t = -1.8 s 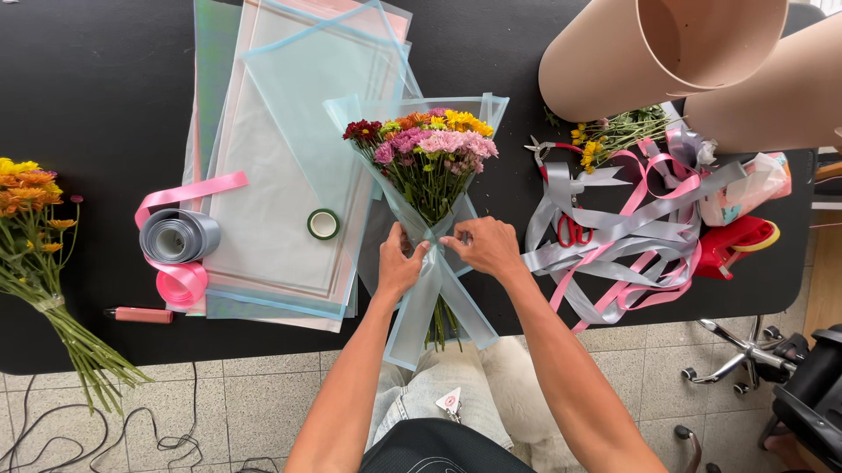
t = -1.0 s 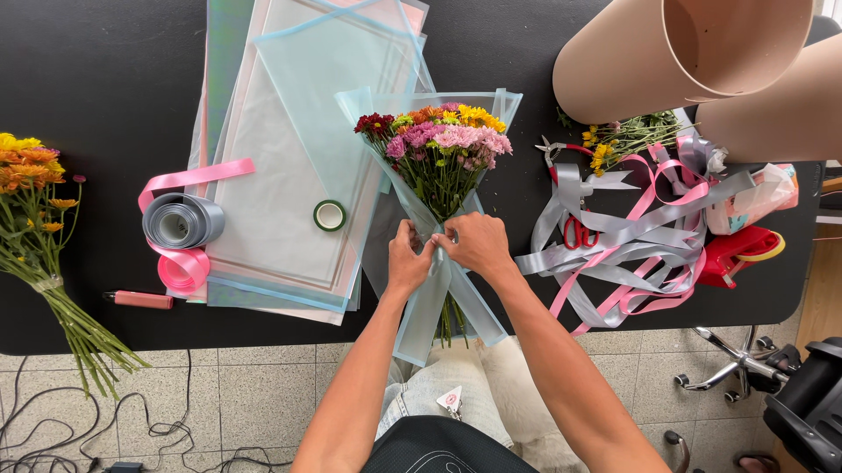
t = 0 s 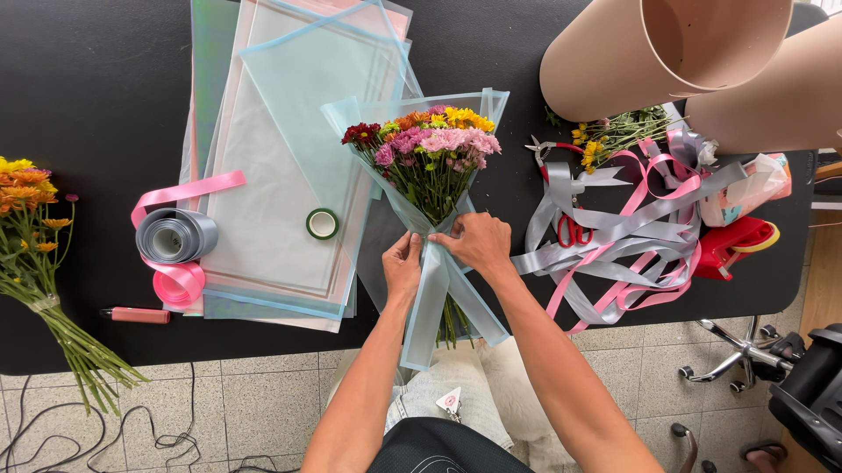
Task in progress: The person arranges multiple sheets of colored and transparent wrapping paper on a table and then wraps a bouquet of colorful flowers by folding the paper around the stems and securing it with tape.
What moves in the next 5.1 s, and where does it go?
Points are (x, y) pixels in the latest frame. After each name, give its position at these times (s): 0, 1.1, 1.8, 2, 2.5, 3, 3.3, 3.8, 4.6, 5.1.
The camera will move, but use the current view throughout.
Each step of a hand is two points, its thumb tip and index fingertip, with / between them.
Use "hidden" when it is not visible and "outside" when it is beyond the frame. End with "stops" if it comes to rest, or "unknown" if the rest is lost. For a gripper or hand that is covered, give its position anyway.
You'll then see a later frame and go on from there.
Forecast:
left hand: (413, 236)/(416, 229) (445, 233)/(435, 220) (445, 233)/(434, 220) (443, 230)/(439, 223) (430, 231)/(432, 231) (419, 226)/(418, 224) (404, 239)/(405, 232) (581, 286)/(580, 302) (706, 291)/(695, 287) (700, 280)/(691, 277)
right hand: (435, 235)/(458, 241) (453, 229)/(463, 232) (454, 233)/(477, 223) (455, 233)/(460, 229) (447, 227)/(447, 238) (448, 229)/(449, 235) (482, 223)/(478, 220) (610, 282)/(605, 274) (741, 265)/(731, 264) (663, 333)/(659, 329)

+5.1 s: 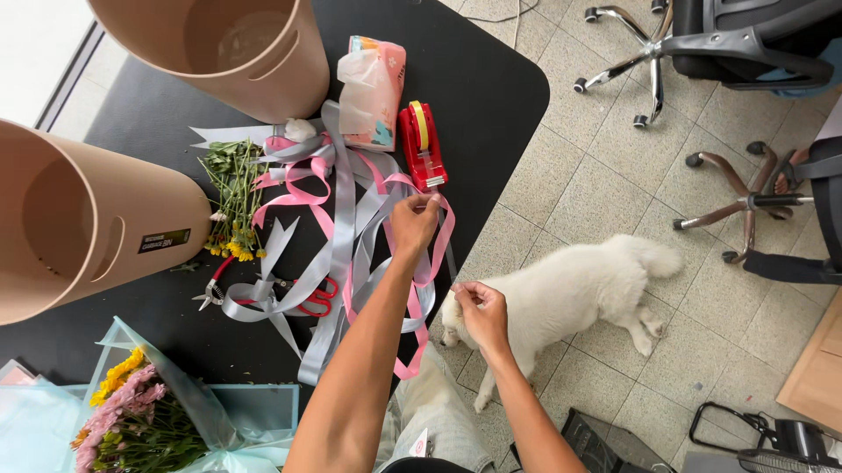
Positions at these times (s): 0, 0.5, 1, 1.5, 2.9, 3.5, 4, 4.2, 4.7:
strip of clear adhesive tape: (447, 243) (447, 250) (286, 394) outside (222, 456) (231, 444) hidden hidden hidden
left hand: (439, 198)/(438, 198) (433, 198)/(432, 198) (223, 414)/(223, 406) outside (215, 466)/(225, 468) (234, 446)/(239, 458) (227, 440)/(257, 429) (219, 443)/(234, 438) outside/(212, 466)
right hand: (453, 290)/(449, 289) (456, 295)/(452, 296) (343, 386)/(339, 380) (230, 451)/(231, 447) (220, 456)/(245, 429) (219, 454)/(245, 425) (220, 452)/(246, 423) (217, 453)/(240, 423) (221, 445)/(233, 410)

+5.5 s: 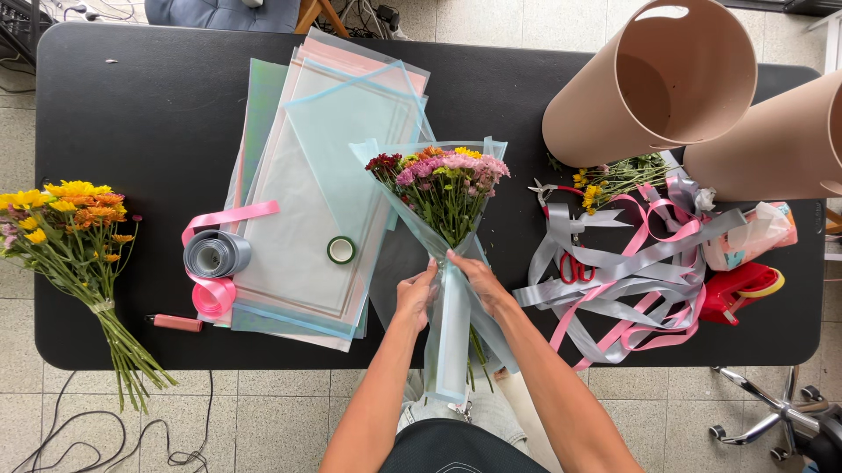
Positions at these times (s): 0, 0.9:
left hand: (440, 257)/(438, 272) (432, 258)/(425, 249)
right hand: (450, 251)/(456, 260) (438, 271)/(448, 273)

